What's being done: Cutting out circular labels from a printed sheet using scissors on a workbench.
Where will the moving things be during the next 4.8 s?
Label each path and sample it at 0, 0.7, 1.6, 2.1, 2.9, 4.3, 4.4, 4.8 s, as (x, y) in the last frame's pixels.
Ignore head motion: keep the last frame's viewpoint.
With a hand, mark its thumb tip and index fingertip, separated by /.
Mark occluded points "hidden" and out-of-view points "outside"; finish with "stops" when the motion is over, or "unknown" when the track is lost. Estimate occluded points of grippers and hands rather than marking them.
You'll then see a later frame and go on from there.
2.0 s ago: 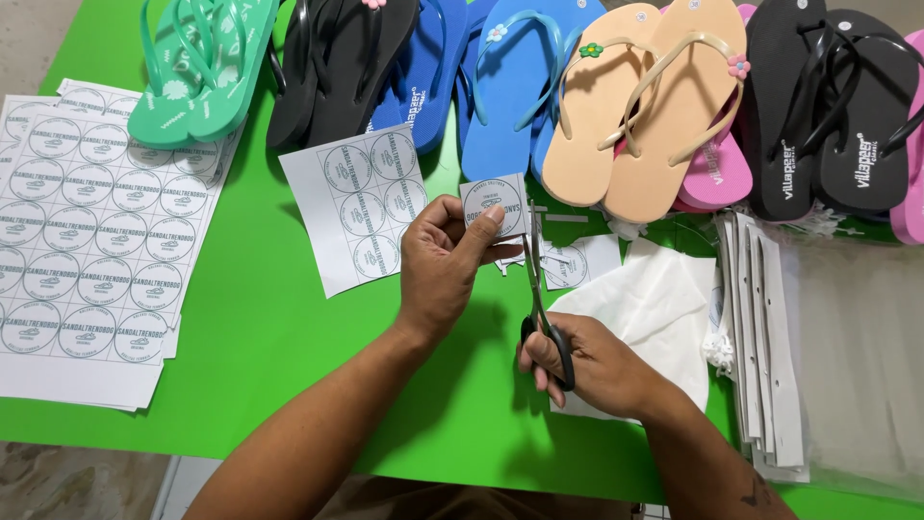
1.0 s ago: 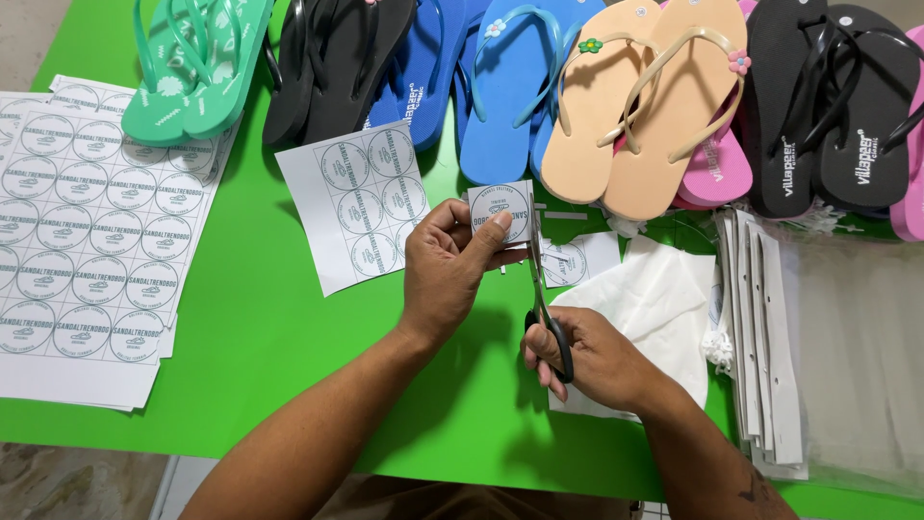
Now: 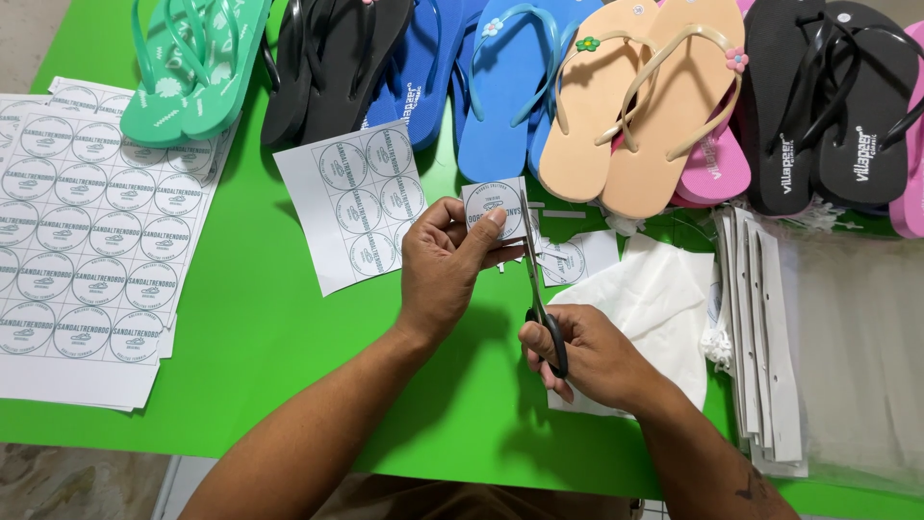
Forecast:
black-handled scissors: (536, 290) (532, 288) (526, 291) (527, 292) (531, 289) (682, 225) (684, 228) (661, 230)
small square paper label: (494, 209) (487, 214) (481, 223) (484, 226) (488, 228) (569, 273) (563, 263) (546, 244)
left hand: (497, 211)/(486, 227) (493, 205)/(487, 215) (505, 201)/(497, 217) (507, 203)/(499, 220) (509, 207)/(503, 224) (556, 289)/(548, 284) (554, 279)/(545, 276) (547, 258)/(531, 265)
right hand: (521, 324)/(530, 364) (516, 328)/(533, 365) (511, 332)/(528, 365) (510, 330)/(530, 365) (510, 328)/(530, 362) (590, 250)/(594, 247) (597, 247)/(594, 243) (576, 255)/(579, 248)

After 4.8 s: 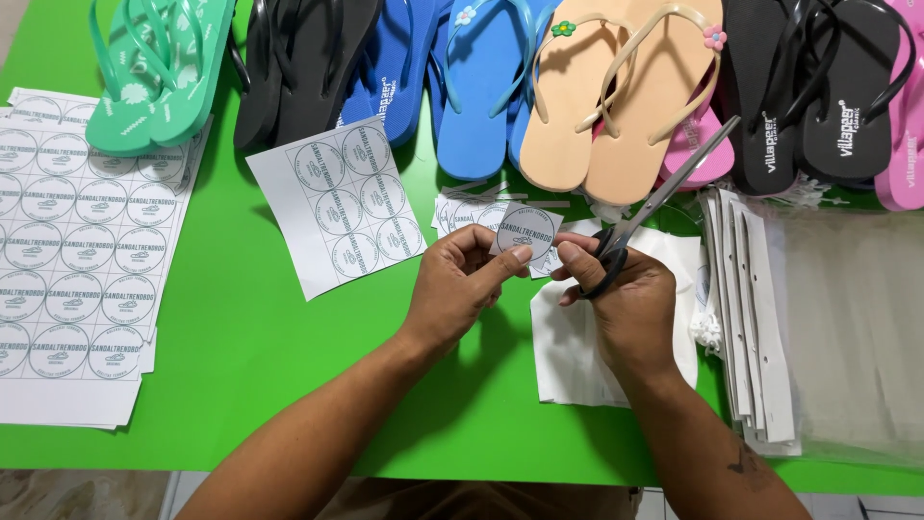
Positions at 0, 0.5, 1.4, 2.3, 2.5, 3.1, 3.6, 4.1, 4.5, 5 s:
black-handled scissors: (642, 215) (639, 216) (523, 276) (519, 277) (520, 277) (520, 277) stops
small square paper label: (527, 235) (529, 247) (470, 200) (469, 203) (469, 202) (468, 201) (465, 201) (459, 205) (455, 209) (461, 214)
left hand: (528, 250)/(513, 258) (526, 260)/(511, 260) (482, 207)/(470, 222) (484, 204)/(472, 217) (486, 203)/(474, 218) (485, 203)/(472, 217) (481, 205)/(469, 216) (471, 193)/(466, 210) (467, 194)/(463, 212) (471, 202)/(466, 219)
right hand: (558, 245)/(561, 238) (556, 254)/(562, 252) (517, 319)/(510, 346) (515, 321)/(514, 352) (515, 319)/(514, 352) (511, 316)/(516, 351) (513, 315)/(520, 350) (509, 318)/(520, 350) stops

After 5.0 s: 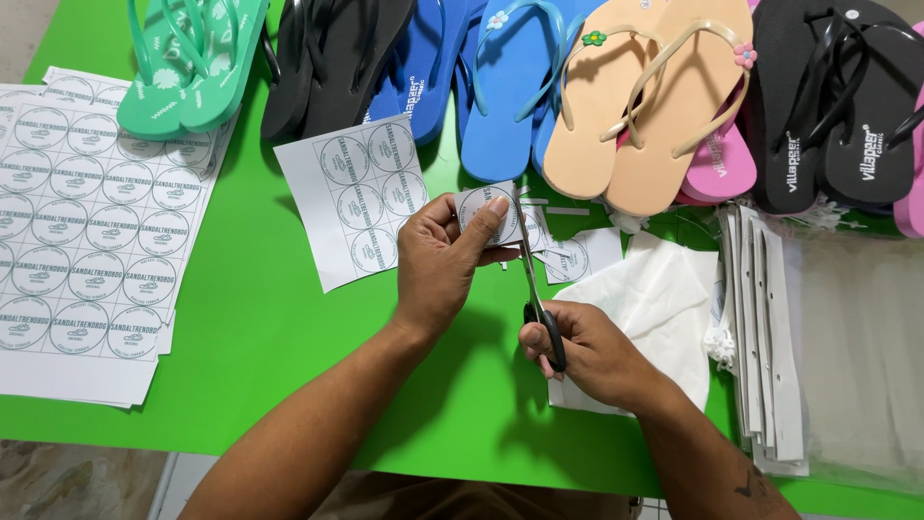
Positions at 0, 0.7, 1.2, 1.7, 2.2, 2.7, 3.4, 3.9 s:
black-handled scissors: (531, 283) (532, 282) (534, 279) (665, 248) (701, 249) (714, 246) (705, 242) (691, 244)
small square paper label: (487, 215) (491, 217) (495, 219) (531, 240) (527, 209) (523, 209) (520, 224) hidden
left hand: (497, 204)/(490, 221) (505, 202)/(497, 217) (509, 206)/(501, 221) (534, 232)/(531, 240) (522, 208)/(521, 214) (513, 210)/(505, 219) (537, 269)/(550, 241) (517, 231)/(517, 202)
right hand: (524, 324)/(533, 354) (524, 321)/(531, 353) (526, 317)/(535, 350) (561, 274)/(600, 254) (608, 243)/(640, 243) (614, 241)/(648, 240) stops

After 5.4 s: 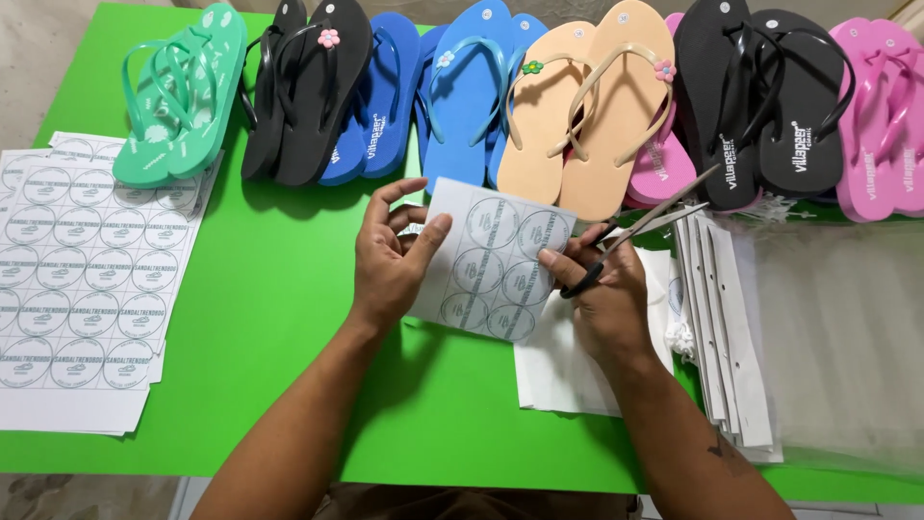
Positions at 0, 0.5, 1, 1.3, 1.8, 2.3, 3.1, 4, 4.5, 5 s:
black-handled scissors: (635, 230) (672, 232) (677, 237) (681, 240) (626, 238) (624, 237) (492, 307) (497, 296) stops
printed sheet with six round labels: (489, 260) (510, 254) (509, 247) (509, 225) (469, 202) (463, 197) (389, 153) (421, 176) stops
left hand: (442, 221)/(420, 183) (475, 252)/(466, 215) (420, 205)/(449, 208) (492, 259)/(484, 235) (472, 227)/(452, 226) (470, 239)/(449, 233) (419, 210)/(400, 203) (447, 220)/(420, 222) stops
right hand: (551, 250)/(584, 237) (594, 224)/(628, 223) (600, 223)/(633, 225) (609, 226)/(640, 233) (553, 252)/(588, 245) (551, 248)/(582, 243) (483, 353)/(496, 380) (486, 331)/(501, 370) stops

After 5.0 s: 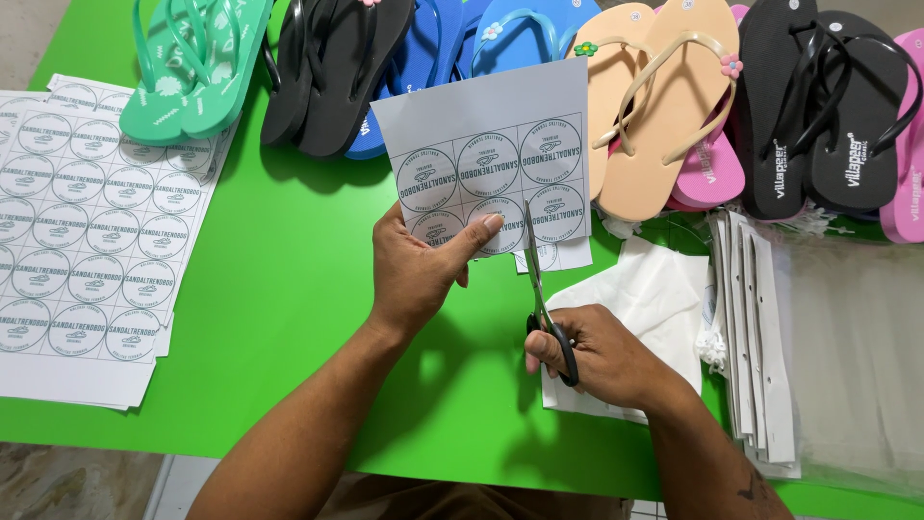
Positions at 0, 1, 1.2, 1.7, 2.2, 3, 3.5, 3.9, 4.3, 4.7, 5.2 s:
black-handled scissors: (537, 293) (537, 292) (537, 292) (536, 289) (535, 286) (537, 284) (536, 283) (542, 280) stops
printed sheet with six round labels: (485, 160) (486, 160) (486, 160) (482, 159) (480, 158) (484, 161) (481, 159) (494, 170) (491, 170) (501, 174) (499, 175)
left hand: (503, 212)/(470, 210) (504, 212)/(469, 211) (503, 211)/(470, 208) (500, 209)/(468, 206) (498, 208)/(465, 205) (501, 213)/(471, 210) (500, 213)/(470, 210) (508, 223)/(480, 215) (507, 222)/(480, 214) (513, 230)/(483, 221) (513, 228)/(483, 219)

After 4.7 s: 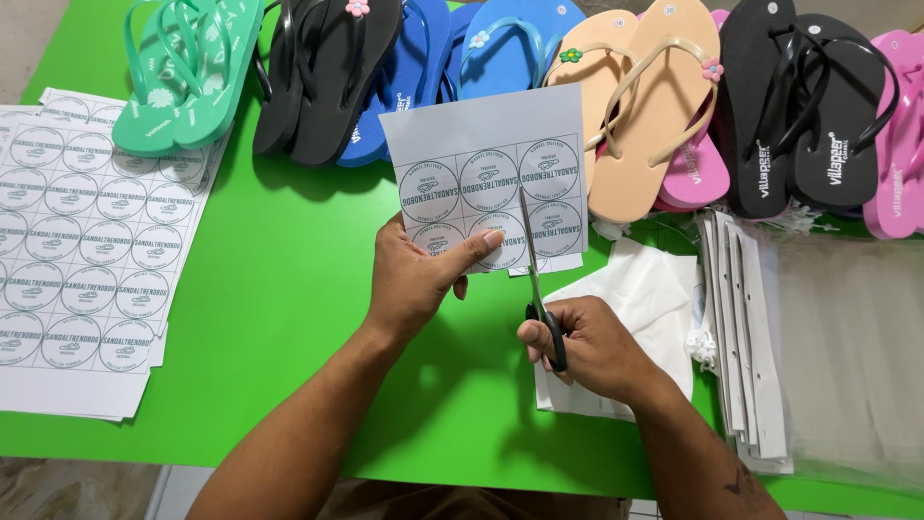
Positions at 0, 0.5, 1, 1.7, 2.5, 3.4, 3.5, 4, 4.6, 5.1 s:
printed sheet with six round labels: (488, 179) (486, 179) (500, 192) (493, 198) (485, 207) (490, 211) (485, 212) (497, 214) (504, 221) (506, 221)
left hand: (500, 234)/(471, 226) (501, 231)/(472, 223) (513, 240)/(482, 235) (485, 216)/(470, 222) (508, 233)/(486, 216) (510, 239)/(486, 220) (509, 238)/(487, 221) (513, 244)/(492, 226) (516, 251)/(495, 232) (514, 252)/(494, 236)

